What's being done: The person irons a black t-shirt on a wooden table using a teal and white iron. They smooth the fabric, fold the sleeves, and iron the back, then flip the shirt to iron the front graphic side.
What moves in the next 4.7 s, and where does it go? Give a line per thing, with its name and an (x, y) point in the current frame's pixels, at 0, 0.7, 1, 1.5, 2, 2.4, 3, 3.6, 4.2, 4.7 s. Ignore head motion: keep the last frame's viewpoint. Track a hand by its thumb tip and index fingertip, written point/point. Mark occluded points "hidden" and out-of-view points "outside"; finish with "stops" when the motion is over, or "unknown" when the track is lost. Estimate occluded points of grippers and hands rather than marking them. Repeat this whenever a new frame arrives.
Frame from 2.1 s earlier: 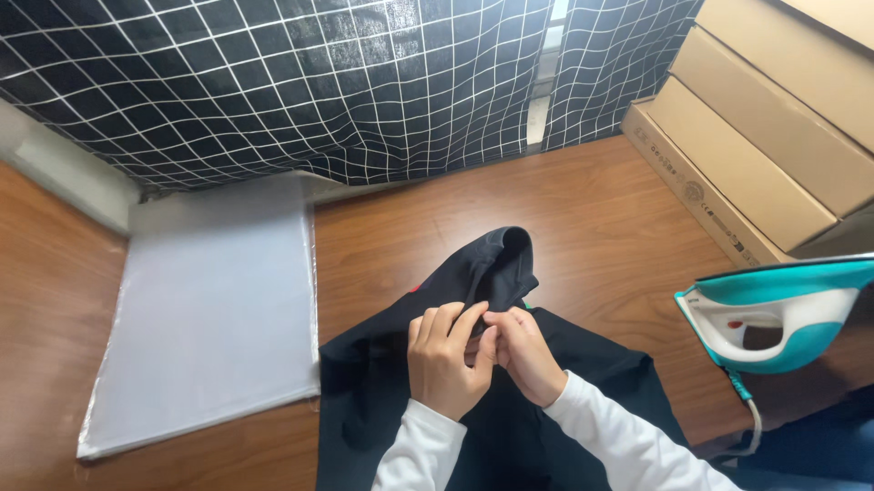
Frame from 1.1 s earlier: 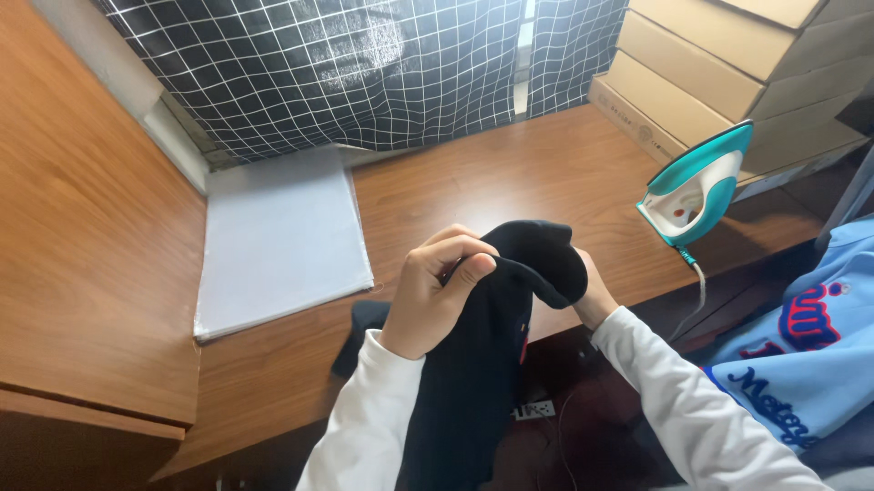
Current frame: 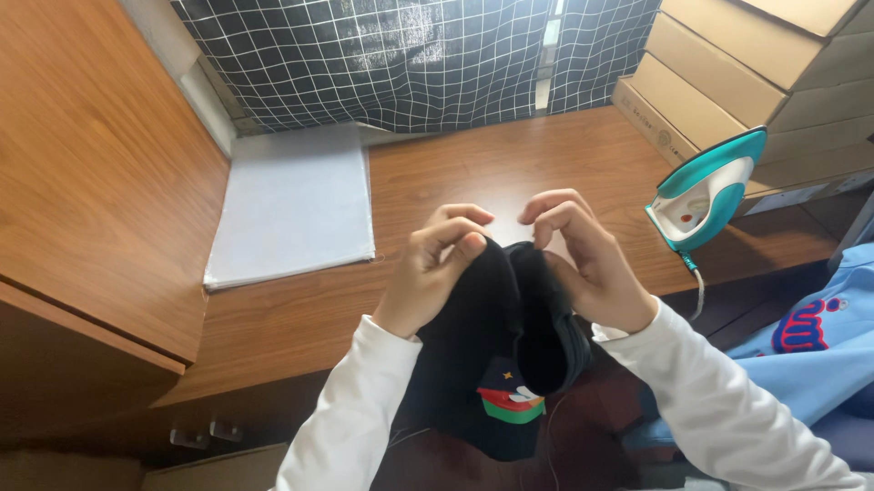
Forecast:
black graphic t-shirt: (492, 355) (477, 356) (473, 339) (464, 341) (496, 333) (517, 336) (472, 353) (471, 311) (487, 267) (494, 267)
left hand: (482, 234)/(489, 248) (308, 243)/(303, 255) (302, 252)/(300, 255) (361, 268)/(350, 295) (300, 284)/(300, 290) (322, 318)/(323, 320) (263, 307)/(268, 302) (303, 240)/(308, 242) (359, 173)/(363, 178) (382, 188)/(379, 196)
right hand: (534, 251)/(535, 245) (626, 233)/(635, 244) (617, 288)/(606, 273) (631, 236)/(623, 239) (660, 206)/(656, 209) (665, 198)/(662, 202) (641, 233)/(637, 232) (638, 185)/(635, 187) (580, 147)/(582, 146) (554, 169)/(560, 170)

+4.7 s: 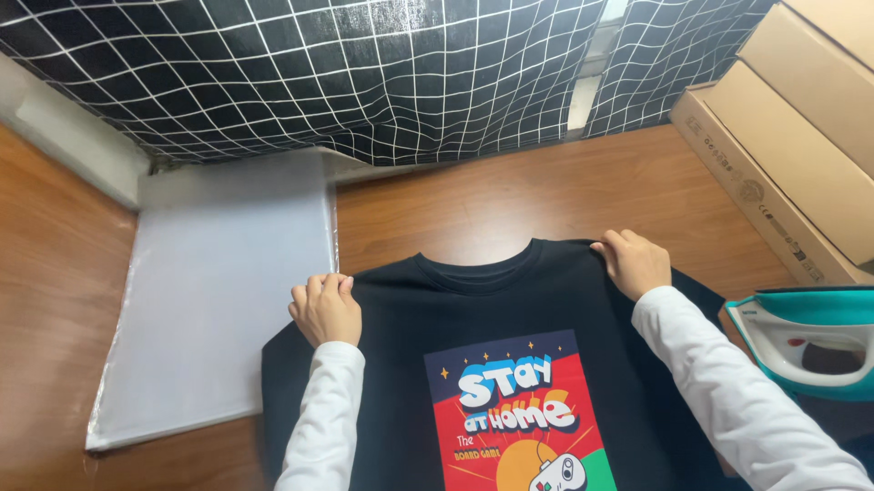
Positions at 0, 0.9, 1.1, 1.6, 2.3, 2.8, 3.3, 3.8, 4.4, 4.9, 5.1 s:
black graphic t-shirt: (512, 409) (505, 389) (508, 386) (505, 365) (493, 308) (489, 299) (495, 306) (496, 309) (498, 312) (498, 303) (497, 311)
left hand: (348, 279)/(344, 288) (430, 307)/(413, 276) (433, 298)/(415, 272) (431, 274)/(413, 249) (424, 228)/(408, 206) (422, 220)/(406, 197) stops
right hand: (598, 246)/(607, 246) (537, 291)/(543, 260) (536, 282)/(541, 256) (530, 257)/(535, 233) unknown

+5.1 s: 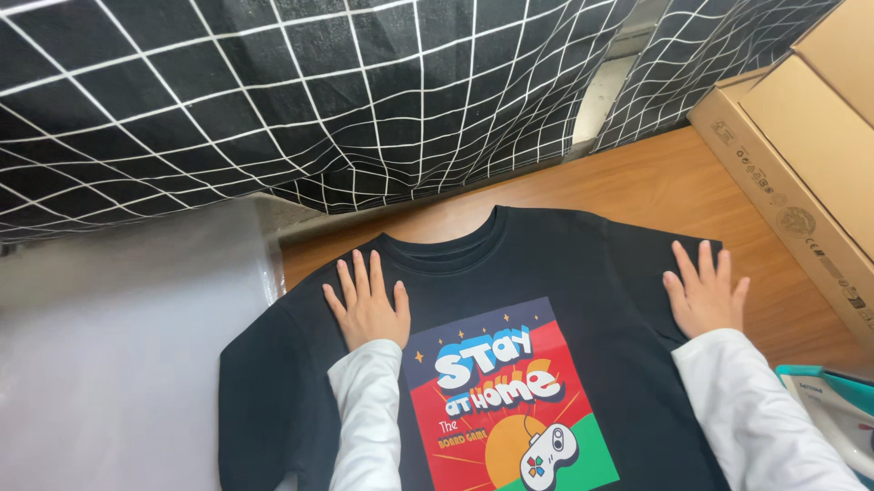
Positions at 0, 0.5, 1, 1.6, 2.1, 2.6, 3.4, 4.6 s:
black graphic t-shirt: (503, 396) (502, 410) (506, 415) (508, 426) (507, 428) (508, 434) (500, 419) (528, 418)
left hand: (399, 285)/(375, 255) (284, 298)/(283, 286) (227, 412)/(213, 420) (206, 437)/(191, 416) (227, 447)/(211, 425) (242, 464)/(235, 476) (307, 473)/(288, 482) outside
right hand: (669, 273)/(676, 245) (610, 305)/(617, 259) (568, 333)/(569, 300) (568, 332)/(570, 301) (567, 333)/(570, 301) (685, 344)/(668, 336) (667, 335)/(667, 333) (718, 385)/(730, 394)

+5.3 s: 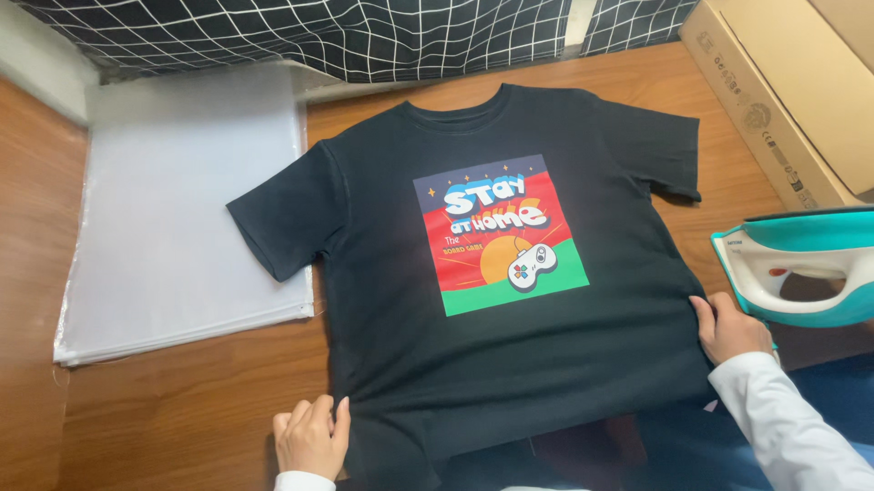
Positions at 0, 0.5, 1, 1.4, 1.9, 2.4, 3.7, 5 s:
teal and white iron: (803, 269) (803, 269) (803, 269) (803, 269) (803, 269) (834, 271) (338, 295) (346, 183)
left hand: (344, 402)/(332, 429) (359, 440)/(336, 469) (348, 401)/(339, 404) (416, 347)/(411, 304) (455, 339)/(452, 294) (459, 323)/(452, 281) (311, 209)/(315, 190) (314, 201)/(314, 176)
right hand: (695, 303)/(714, 314) (712, 312)/(726, 326) (719, 301)/(723, 314) (515, 359)/(502, 318) (786, 322)/(845, 290) (807, 286)/(807, 298) (336, 273)/(347, 271) (347, 160)/(354, 166)

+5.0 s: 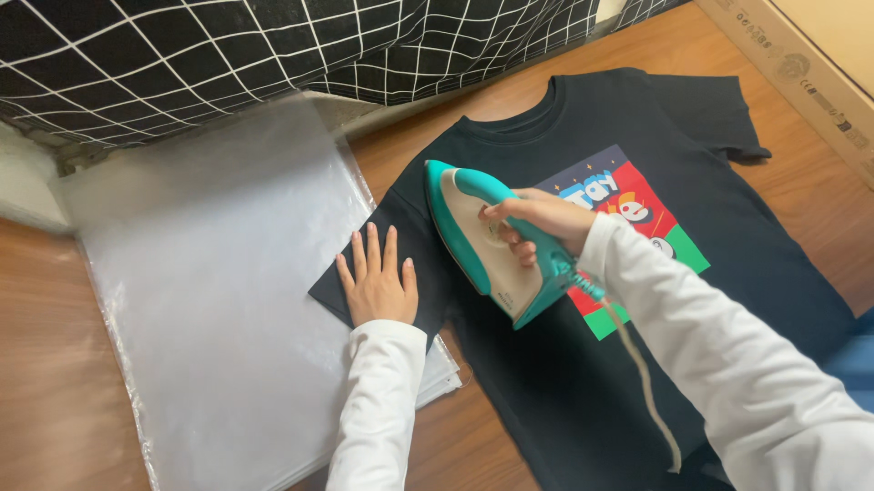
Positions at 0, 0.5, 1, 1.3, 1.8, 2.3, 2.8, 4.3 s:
teal and white iron: (494, 243) (517, 316) (512, 236) (495, 214) (511, 278) (518, 287) (500, 223) (496, 226)
right hand: (487, 216)/(484, 219) (509, 292)/(509, 294) (510, 220)/(513, 222) (494, 194)/(497, 201) (511, 225)/(500, 250) (513, 243)/(503, 268) (491, 167)/(485, 195) (485, 185)/(484, 207)

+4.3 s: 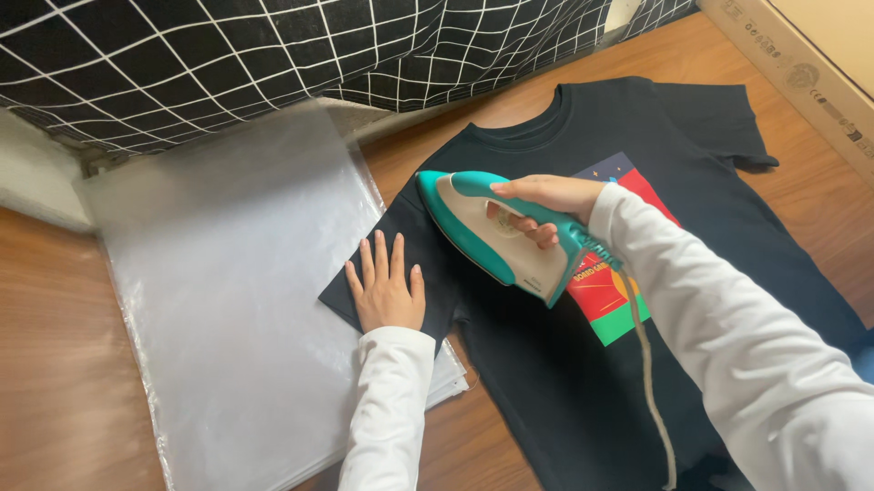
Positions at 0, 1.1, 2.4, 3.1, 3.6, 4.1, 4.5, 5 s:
teal and white iron: (503, 232) (526, 272) (526, 278) (554, 327) (542, 268) (589, 375) (619, 311) (704, 295)
left hand: (416, 267)/(399, 237) (416, 267)/(400, 239) (420, 279)/(395, 247) (435, 293)/(413, 262) (435, 293)/(412, 264) (438, 276)/(420, 250) (532, 277)/(510, 241) (537, 274)/(511, 243)
right hand: (491, 192)/(491, 213) (520, 226)/(515, 251) (526, 216)/(515, 241) (551, 271)/(542, 289) (539, 205)/(528, 231) (577, 345)/(574, 366) (609, 265)/(595, 286) (710, 247)/(689, 268)

